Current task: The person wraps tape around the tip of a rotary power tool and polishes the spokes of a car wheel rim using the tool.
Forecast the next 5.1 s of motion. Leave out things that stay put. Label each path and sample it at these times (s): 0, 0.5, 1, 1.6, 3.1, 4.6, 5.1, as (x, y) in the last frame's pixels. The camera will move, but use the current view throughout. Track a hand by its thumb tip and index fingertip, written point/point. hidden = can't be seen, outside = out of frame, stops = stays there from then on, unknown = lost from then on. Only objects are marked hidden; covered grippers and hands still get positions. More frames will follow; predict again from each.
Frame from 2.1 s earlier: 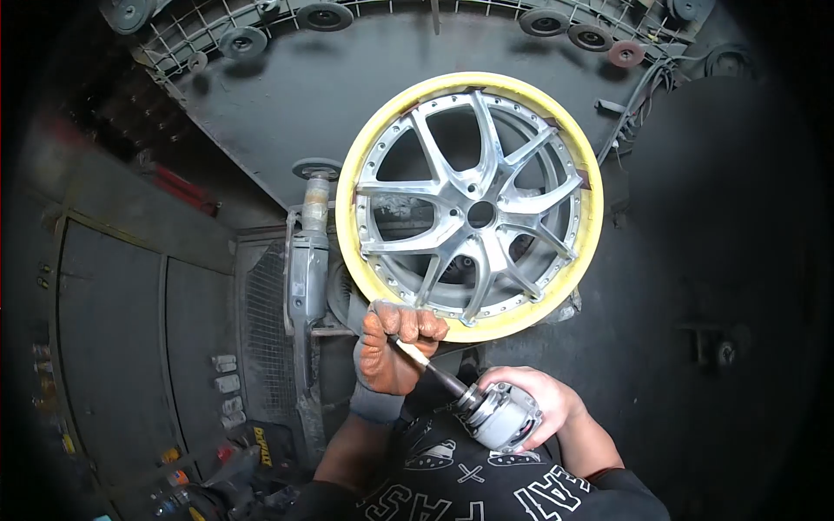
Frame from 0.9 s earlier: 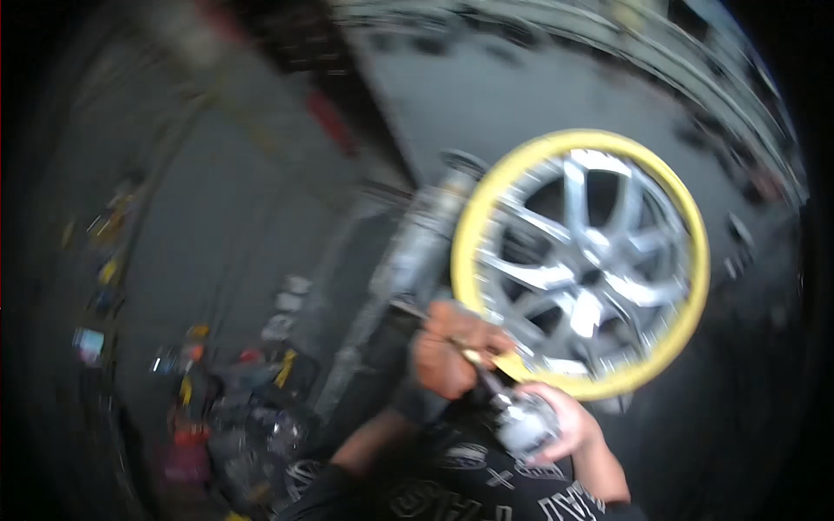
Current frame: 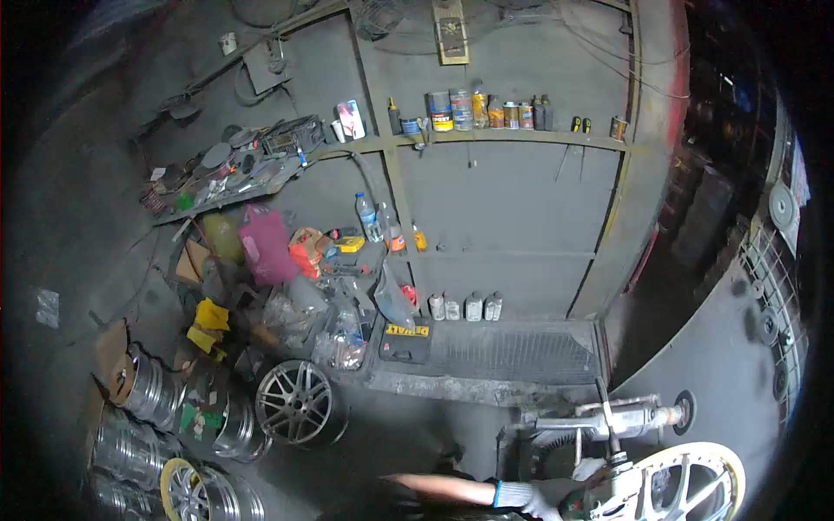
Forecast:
green angle grinder with sanding rod: (610, 490) (593, 411) (536, 382) (413, 371) (362, 370) outside outside
left hand: outside/(567, 507) (523, 453)/(548, 432) (493, 440)/(509, 414) (411, 413)/(421, 397) (345, 393)/(355, 398) outside outside
right hand: (564, 484)/(578, 459) (550, 445)/(563, 432) (502, 407)/(519, 386) (388, 388)/(403, 362) (325, 369)/(361, 373) outside outside

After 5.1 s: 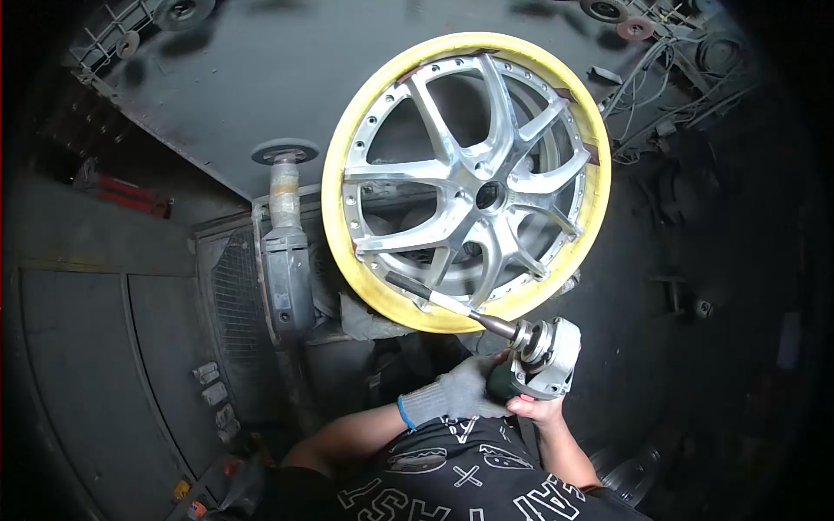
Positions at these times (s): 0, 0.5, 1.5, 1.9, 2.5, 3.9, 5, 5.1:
green angle grinder with sanding rod: (540, 361) (561, 331) (517, 355) (516, 352) (539, 339) (527, 326) (515, 298) (516, 296)
left hand: (514, 412)/(526, 377) (542, 383)/(551, 353) (490, 395)/(518, 314) (500, 397)/(518, 306) (540, 373)/(536, 303) (545, 341)/(524, 294) (473, 310)/(478, 306) (476, 312)/(482, 303)
right hand: (503, 408)/(528, 340) (564, 388)/(555, 311) (544, 420)/(507, 330) (558, 424)/(503, 334) (518, 364)/(512, 345) (519, 357)/(523, 305) (539, 301)/(536, 257) (538, 301)/(536, 257)

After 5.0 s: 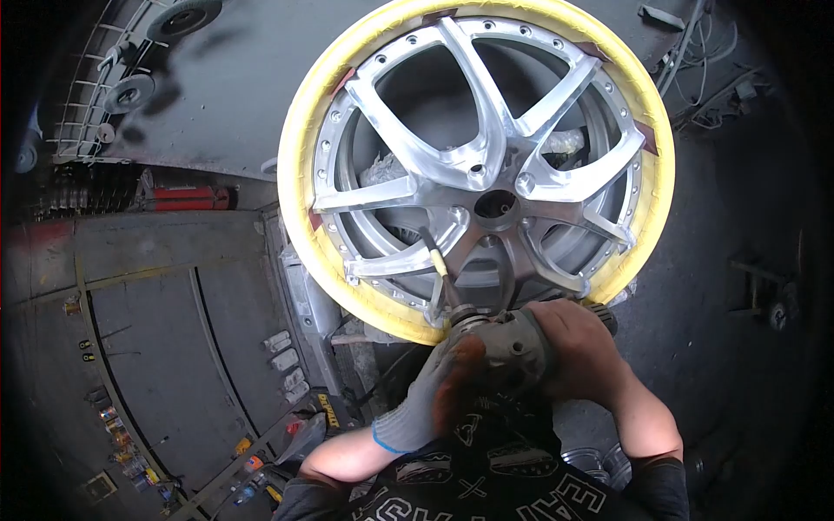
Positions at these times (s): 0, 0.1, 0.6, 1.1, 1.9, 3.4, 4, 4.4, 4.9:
green angle grinder with sanding rod: (506, 346) (507, 346) (473, 362) (481, 352) (464, 361) (463, 363) (419, 378) (453, 372) (501, 361)
left hand: (460, 350)/(479, 337) (461, 353)/(480, 337) (418, 354)/(459, 337) (427, 339)/(467, 334) (400, 350)/(447, 340) (410, 351)/(463, 345) (392, 366)/(415, 362) (417, 370)/(433, 379) (471, 365)/(491, 359)
right hand: (525, 364)/(527, 311) (524, 363)/(527, 311) (499, 383)/(499, 329) (512, 383)/(512, 311) (498, 387)/(499, 325) (503, 392)/(498, 328) (446, 411)/(437, 342) (463, 405)/(485, 343) (494, 387)/(516, 332)

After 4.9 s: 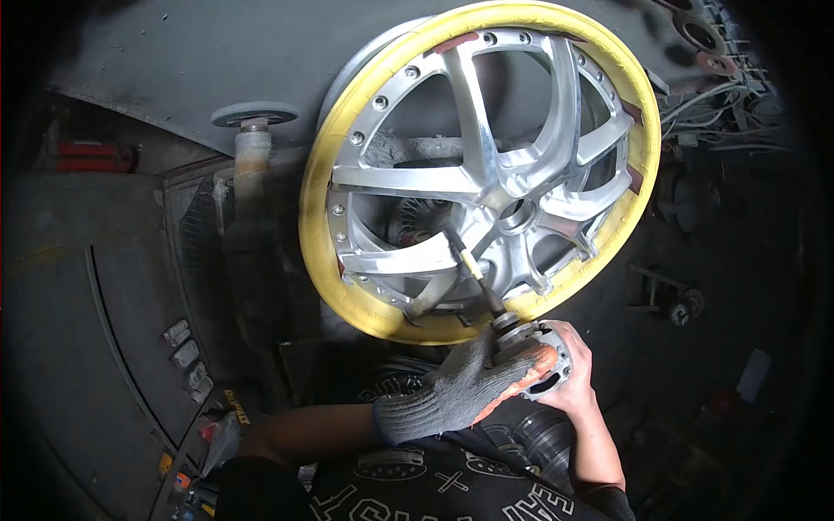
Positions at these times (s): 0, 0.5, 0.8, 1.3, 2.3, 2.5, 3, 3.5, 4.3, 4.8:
green angle grinder with sanding rod: (532, 357) (489, 378) (522, 362) (443, 397) (470, 391) (501, 378) (493, 384) (505, 377) (529, 363) (521, 372)
left hand: (527, 365)/(515, 356) (489, 387)/(489, 372) (525, 363)/(507, 376) (436, 408)/(446, 382) (459, 406)/(468, 366) (494, 397)/(497, 372) (488, 396)/(493, 383) (500, 378)/(499, 374) (535, 362)/(513, 369) (531, 377)/(513, 367)
right hand: (516, 380)/(540, 330) (490, 403)/(503, 349) (506, 385)/(531, 337) (454, 415)/(466, 367) (462, 413)/(484, 361) (484, 402)/(510, 351) (483, 405)/(503, 358) (498, 396)/(514, 346) (507, 385)/(524, 342) (501, 392)/(517, 348)

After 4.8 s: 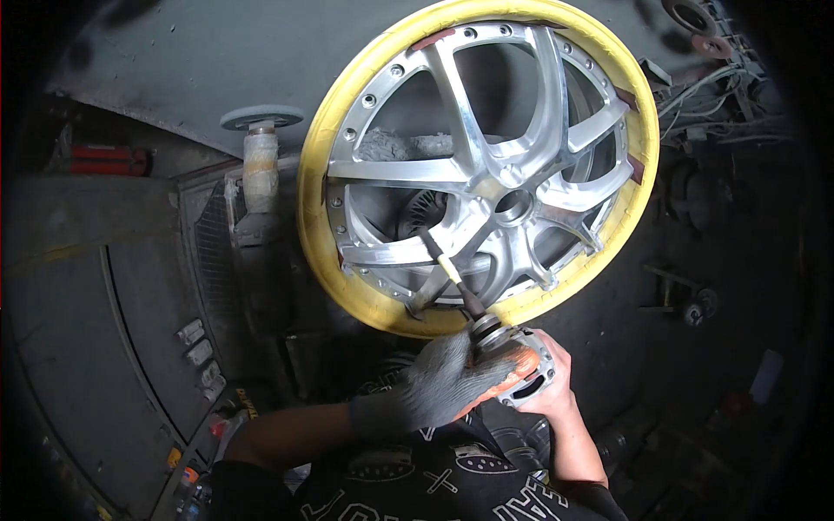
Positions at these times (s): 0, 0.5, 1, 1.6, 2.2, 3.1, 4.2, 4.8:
green angle grinder with sanding rod: (517, 363) (516, 363) (493, 373) (481, 381) (506, 370) (494, 378) (492, 372) (390, 394)
left hand: (524, 367)/(508, 358) (524, 361)/(508, 356) (490, 380)/(478, 366) (476, 385)/(466, 377) (507, 378)/(486, 379) (505, 384)/(485, 381) (489, 365)/(493, 354) (374, 381)/(392, 374)
right hand: (498, 385)/(515, 340) (500, 384)/(516, 339) (481, 392)/(497, 344) (466, 400)/(485, 357) (483, 387)/(508, 347) (474, 392)/(501, 353) (490, 386)/(508, 344) (414, 413)/(425, 371)

